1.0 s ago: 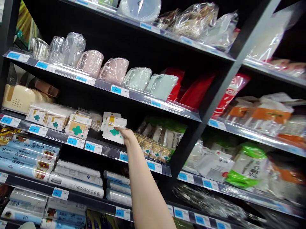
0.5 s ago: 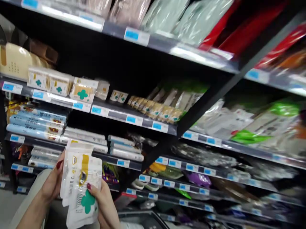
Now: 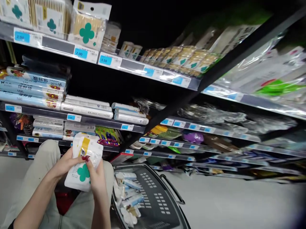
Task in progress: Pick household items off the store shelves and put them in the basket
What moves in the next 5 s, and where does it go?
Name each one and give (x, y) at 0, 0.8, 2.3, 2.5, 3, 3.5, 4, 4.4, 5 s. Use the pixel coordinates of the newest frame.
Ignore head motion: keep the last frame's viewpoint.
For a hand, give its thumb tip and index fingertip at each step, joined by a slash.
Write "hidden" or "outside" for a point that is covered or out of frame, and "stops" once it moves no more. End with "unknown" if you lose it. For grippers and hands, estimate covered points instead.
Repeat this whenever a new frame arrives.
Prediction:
white dental floss pouch with green clover: (81, 158) (78, 153) (79, 152) (78, 151) (83, 155) (83, 157) (84, 153) (70, 143) (71, 143)
bunch of white dental floss pouches with green clover: (84, 165) (85, 158) (117, 166) (111, 165) (84, 162) (88, 161) (106, 162) (126, 182) (128, 184)
left hand: (89, 155)/(87, 146) (82, 151)/(80, 145) (80, 149)/(78, 141) (80, 149)/(77, 143) (87, 154)/(85, 148) (89, 149)/(87, 145) (79, 147)/(79, 142) (65, 138)/(67, 132) (64, 138)/(67, 133)
right hand: (88, 157)/(89, 152) (89, 159)/(95, 154) (119, 172)/(119, 177) (116, 174)/(117, 179) (94, 157)/(96, 160) (96, 157)/(96, 157) (112, 159)/(108, 157) (112, 166)/(113, 172) (111, 166)/(111, 173)

